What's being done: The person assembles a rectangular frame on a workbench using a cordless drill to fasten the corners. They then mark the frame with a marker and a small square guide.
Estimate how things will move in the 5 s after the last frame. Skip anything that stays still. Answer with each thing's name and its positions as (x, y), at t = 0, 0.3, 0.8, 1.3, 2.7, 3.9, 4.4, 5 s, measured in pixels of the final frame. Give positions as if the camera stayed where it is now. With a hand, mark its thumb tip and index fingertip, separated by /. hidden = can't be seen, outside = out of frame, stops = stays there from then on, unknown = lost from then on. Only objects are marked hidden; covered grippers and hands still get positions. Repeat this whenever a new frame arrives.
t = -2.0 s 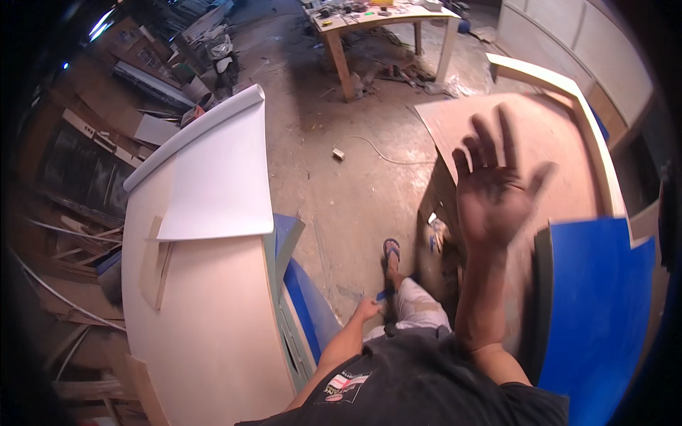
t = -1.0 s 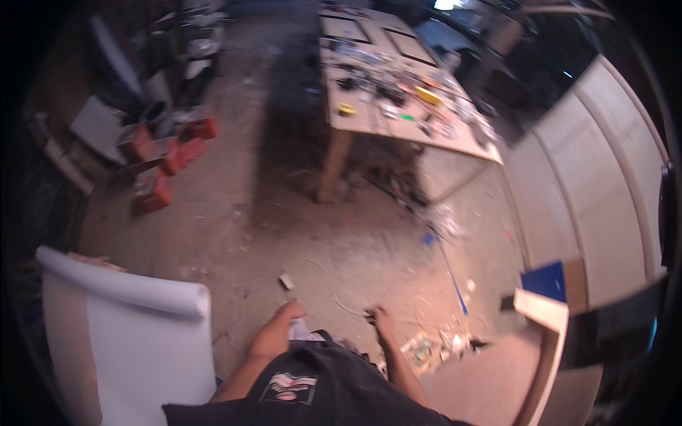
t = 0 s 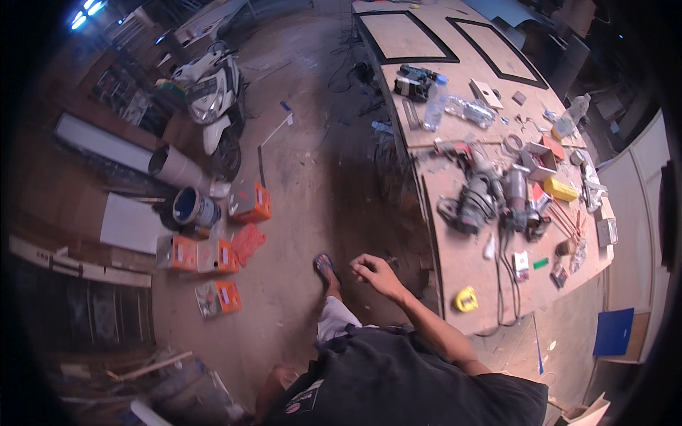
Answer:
left hand: (290, 359)/(291, 364) (271, 269)/(274, 274) (275, 172)/(275, 174) (313, 82)/(310, 83) (353, 24)/(352, 28) (356, 26)/(348, 25) (353, 25)/(350, 25) (355, 26)/(354, 28)
right hand: (356, 267)/(353, 268) (347, 217)/(349, 216) (367, 102)/(369, 107) (388, 71)/(411, 79) (390, 84)/(396, 92) (382, 90)/(378, 95) (389, 96)/(385, 106) (387, 95)/(383, 103)

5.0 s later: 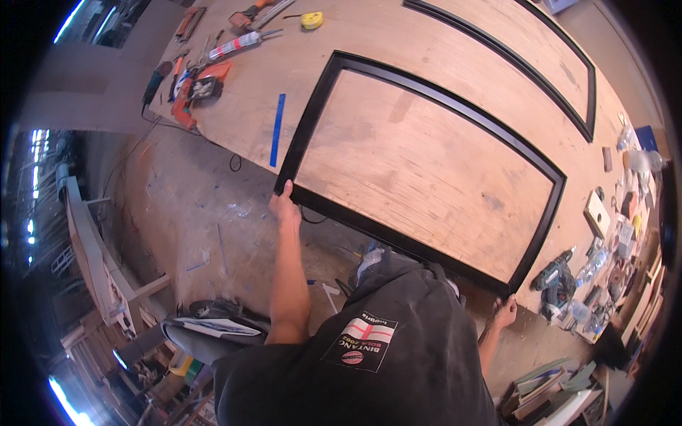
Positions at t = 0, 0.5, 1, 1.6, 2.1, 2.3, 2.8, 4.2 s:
black rectangular metal frame: (426, 168) (449, 181) (525, 176) (528, 83) (535, 70) (530, 65) (539, 70) (540, 75)
teal cordless drill: (555, 279) (555, 279) (555, 279) (555, 279) (555, 279) (559, 275) (623, 281) (638, 267)
left hand: (290, 180)/(287, 179) (272, 177)/(273, 176) (200, 46)/(209, 46) (646, 173)/(651, 150) (634, 141)/(638, 129) (633, 138)/(637, 127) (638, 153)/(639, 132) (639, 162)/(642, 139)
right hand: (514, 293)/(509, 296) (515, 297)/(513, 303) (617, 286)/(619, 276) (629, 223)/(633, 217) (535, 284)/(554, 261) (548, 280)/(564, 258) (613, 255)/(616, 245) (629, 227)/(628, 229)

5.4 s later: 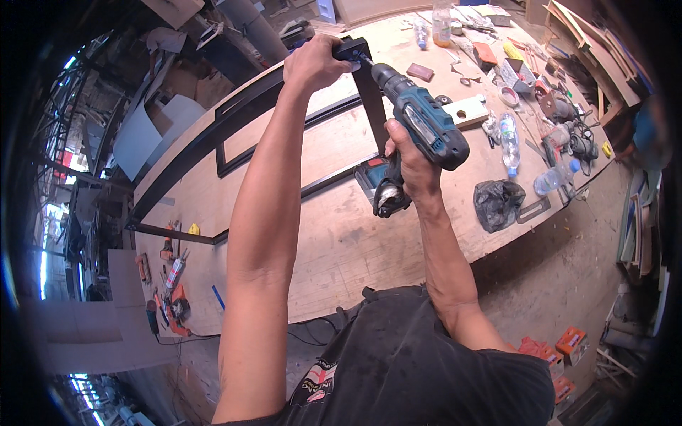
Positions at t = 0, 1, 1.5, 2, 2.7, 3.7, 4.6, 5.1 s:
teal cordless drill: (418, 130) (455, 183) (417, 140) (415, 131) (416, 135) (460, 193) (411, 130) (410, 133)
right hand: (391, 121)/(396, 117) (445, 174)/(444, 173) (394, 139)/(408, 114) (390, 127)/(397, 117) (392, 130)/(397, 120) (447, 187)/(450, 186) (387, 132)/(398, 106) (386, 133)/(401, 103)

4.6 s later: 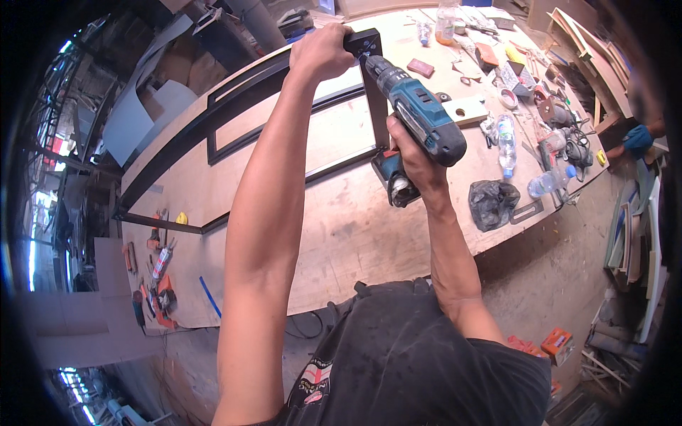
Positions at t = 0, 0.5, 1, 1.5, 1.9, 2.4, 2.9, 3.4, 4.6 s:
black rectangular metal frame: (261, 136) (262, 135) (265, 132) (276, 128) (266, 129) (262, 131) (263, 132) (263, 132) (275, 132)
teal cordless drill: (418, 122) (417, 125) (445, 140) (473, 191) (461, 150) (423, 118) (416, 114) (404, 123) (465, 196)
left hand: (351, 59)/(349, 37) (356, 58)/(347, 33) (357, 52)/(345, 32) (370, 45)/(352, 39) (358, 53)/(345, 35) (358, 56)/(347, 35) (359, 56)/(348, 34) (356, 57)/(348, 36) (353, 56)/(342, 42)
right hand: (391, 123)/(404, 98) (390, 123)/(407, 94) (419, 135)/(423, 127) (466, 182)/(462, 184) (441, 147)/(442, 139) (400, 114)/(401, 107) (392, 113)/(411, 81) (384, 119)/(413, 82) (458, 193)/(454, 194)

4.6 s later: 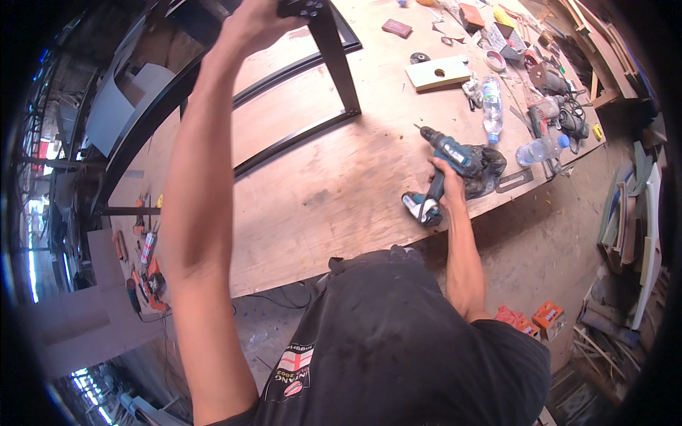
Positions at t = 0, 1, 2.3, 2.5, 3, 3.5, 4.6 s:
black rectangular metal frame: (224, 112) (172, 159) (141, 185) (139, 188) (139, 192) (138, 191) (140, 184)
teal cordless drill: (443, 163) (163, 248) (124, 240) (125, 240) (153, 245) (208, 233) (120, 233)
left hand: (299, 22)/(288, 9) (103, 190)/(109, 185) (96, 185)/(107, 176) (95, 187)/(107, 177) (94, 185)/(105, 173) stops
right hand: (435, 159)/(431, 160) (163, 249)/(150, 232) (124, 241)/(112, 222) (124, 240)/(113, 221) (152, 246)/(143, 231) (202, 234)/(207, 234) (123, 236)/(108, 218)

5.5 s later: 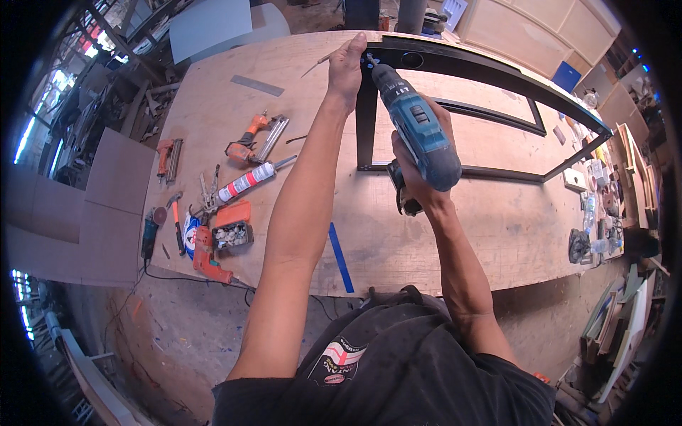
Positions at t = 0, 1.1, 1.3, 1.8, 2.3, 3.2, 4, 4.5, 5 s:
teal cordless drill: (418, 133) (393, 214) (394, 216) (406, 203) (399, 134) (370, 138) (378, 198) (394, 219) (387, 224)
right hand: (396, 134)/(421, 97) (383, 218)/(385, 204) (384, 223)/(387, 212) (395, 205)/(404, 177) (388, 137)/(404, 94) (368, 145)/(385, 99) (375, 200)/(380, 164) (384, 224)/(385, 224) (384, 229)/(379, 206)

